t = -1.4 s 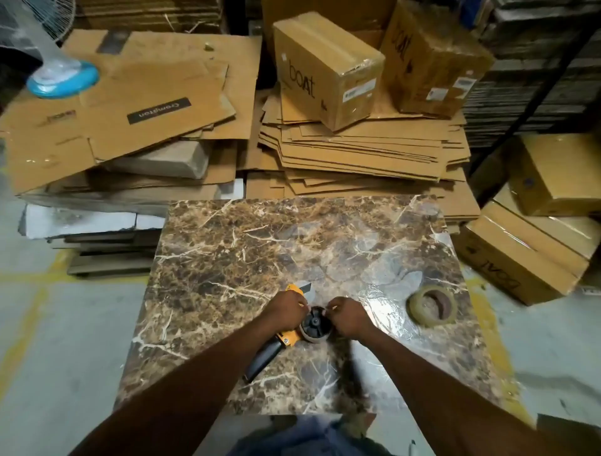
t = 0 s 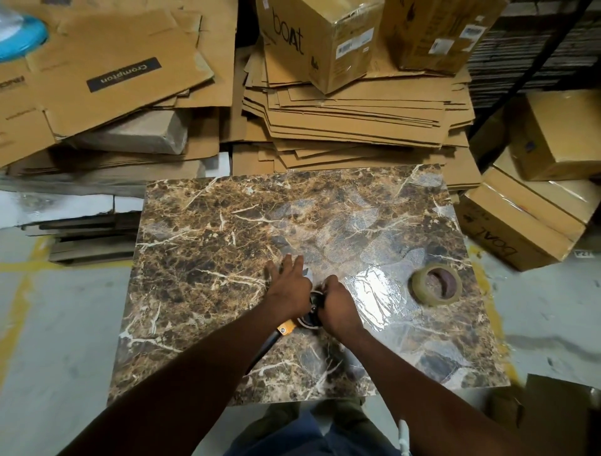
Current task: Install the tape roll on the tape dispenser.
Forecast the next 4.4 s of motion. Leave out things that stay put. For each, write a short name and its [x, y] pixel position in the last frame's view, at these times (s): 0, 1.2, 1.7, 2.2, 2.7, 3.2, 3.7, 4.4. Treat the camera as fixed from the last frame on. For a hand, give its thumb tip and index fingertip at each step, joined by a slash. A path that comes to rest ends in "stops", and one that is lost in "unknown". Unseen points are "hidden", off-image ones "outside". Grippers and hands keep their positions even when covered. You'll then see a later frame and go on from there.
empty cardboard tape core: [313, 310] hidden [323, 308] [364, 294] [372, 293] stops
roll of clear yellowish packing tape: [436, 285] [436, 285] [436, 285] [436, 285] [436, 285] [422, 289] [418, 284] [360, 267]
left hand: [304, 303]/[304, 291] [309, 301]/[305, 284] [334, 285]/[321, 277] [369, 279]/[356, 276] [402, 275]/[401, 234] [438, 310]/[457, 260] [428, 296]/[450, 257] [361, 282]/[380, 233]
right hand: [314, 301]/[324, 291] [308, 312]/[327, 264] [325, 294]/[340, 254] [370, 284]/[375, 290] [381, 293]/[407, 246] [432, 304]/[459, 266] [428, 299]/[457, 263] [368, 292]/[390, 239]

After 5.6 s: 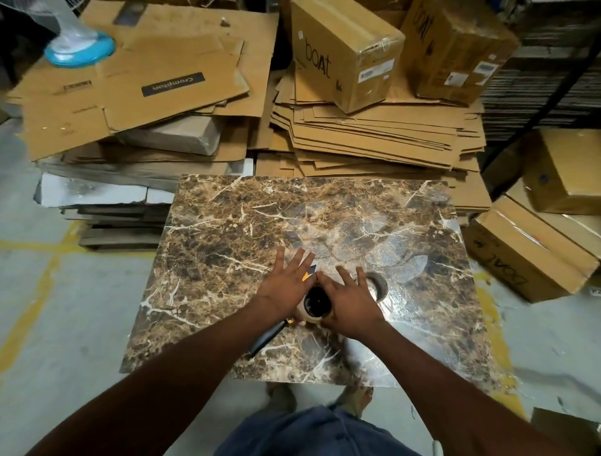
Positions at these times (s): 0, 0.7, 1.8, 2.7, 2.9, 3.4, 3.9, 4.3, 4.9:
orange and black tape dispenser: [281, 324] [281, 324] [292, 305] [291, 276] [291, 276] [291, 276] [291, 276] [292, 266] [286, 277]
left hand: [302, 318]/[315, 266] [307, 319]/[317, 267] [312, 323]/[311, 279] [312, 320]/[313, 268] [313, 322]/[313, 270] [312, 317]/[312, 270] [312, 322]/[314, 275] [303, 311]/[308, 273] [308, 331]/[298, 306]
right hand: [316, 320]/[320, 270] [324, 317]/[324, 273] [330, 293]/[334, 303] [331, 285]/[329, 283] [320, 295]/[322, 269] [313, 318]/[321, 276] [311, 322]/[321, 280] [322, 303]/[329, 282] [332, 298]/[342, 297]

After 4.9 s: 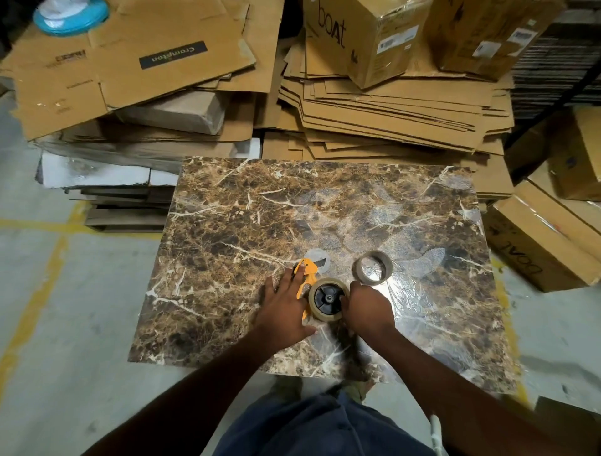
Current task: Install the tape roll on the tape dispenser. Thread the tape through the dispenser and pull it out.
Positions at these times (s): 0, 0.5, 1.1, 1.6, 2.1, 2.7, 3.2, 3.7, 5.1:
orange and black tape dispenser: [304, 303] [295, 300] [285, 293] [260, 304] [257, 294] [259, 275] [268, 265] [272, 274] [262, 245]
roll of clear yellowish packing tape: [329, 300] [328, 300] [319, 302] [310, 301] [308, 298] [312, 300] [329, 291] [347, 282] [328, 301]
left hand: [318, 328]/[307, 300] [308, 309]/[306, 300] [304, 294]/[304, 282] [285, 282]/[290, 285] [250, 273]/[247, 280] [277, 246]/[280, 247] [282, 266]/[288, 265] [283, 276]/[283, 281] [287, 243]/[295, 245]
right hand: [344, 294]/[354, 292] [343, 296]/[355, 299] [325, 294]/[305, 262] [296, 322]/[307, 266] [301, 316]/[306, 265] [304, 302]/[304, 265] [290, 303]/[304, 261] [296, 305]/[303, 261] [297, 260]/[304, 256]

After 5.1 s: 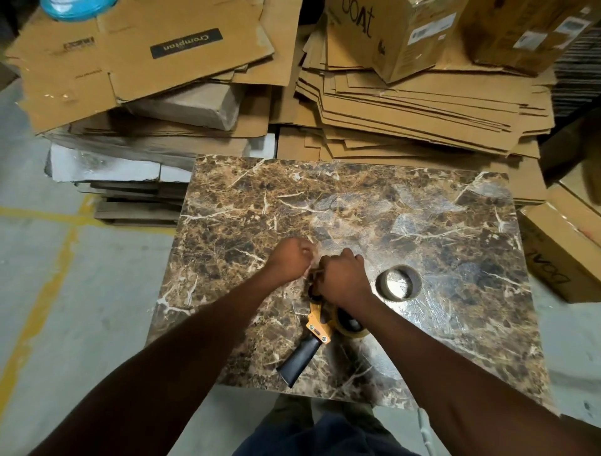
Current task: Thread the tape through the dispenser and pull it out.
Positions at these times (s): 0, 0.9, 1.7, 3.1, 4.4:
orange and black tape dispenser: [318, 325] [315, 323] [321, 327] [324, 327] [334, 278]
roll of clear yellowish packing tape: [351, 322] [350, 315] [355, 316] [363, 316] [320, 288]
left hand: [307, 254]/[315, 256] [294, 317]/[303, 313] [301, 317]/[298, 309] [316, 284]/[300, 288] [307, 250]/[313, 251]
right hand: [319, 275]/[326, 269] [305, 276]/[313, 279] [311, 277]/[306, 285] [302, 352]/[307, 309] [344, 324]/[344, 303]

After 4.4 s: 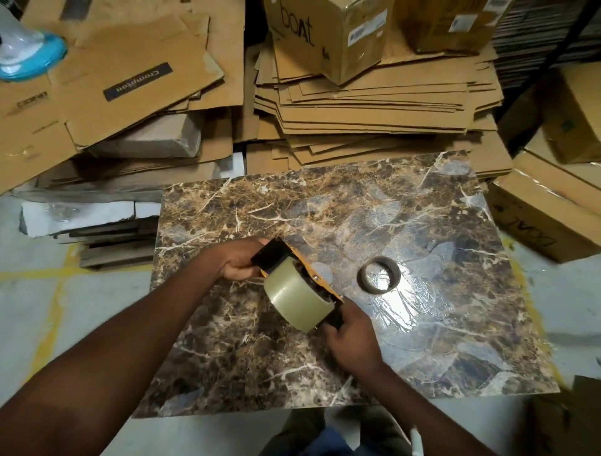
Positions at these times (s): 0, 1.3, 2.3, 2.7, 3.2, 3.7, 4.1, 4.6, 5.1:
orange and black tape dispenser: [310, 282] [322, 295] [324, 296] [331, 310] [342, 331] [364, 364] [376, 387] [383, 399] [361, 330]
roll of clear yellowish packing tape: [298, 295] [312, 279] [311, 273] [318, 286] [329, 304] [347, 337] [360, 356] [368, 371] [349, 285]
left hand: [280, 260]/[286, 259] [277, 237]/[281, 235] [299, 245]/[282, 237] [304, 260]/[281, 246] [312, 275]/[282, 234] [316, 279]/[283, 235] [315, 277]/[298, 255] [331, 298]/[298, 244] [313, 258]/[319, 270]
right hand: [326, 326]/[323, 306] [326, 322]/[331, 324] [342, 322]/[344, 319] [343, 339]/[353, 340] [352, 366]/[361, 364] [379, 399]/[384, 404] [397, 431]/[399, 427] [398, 427]/[416, 434] [374, 351]/[401, 372]

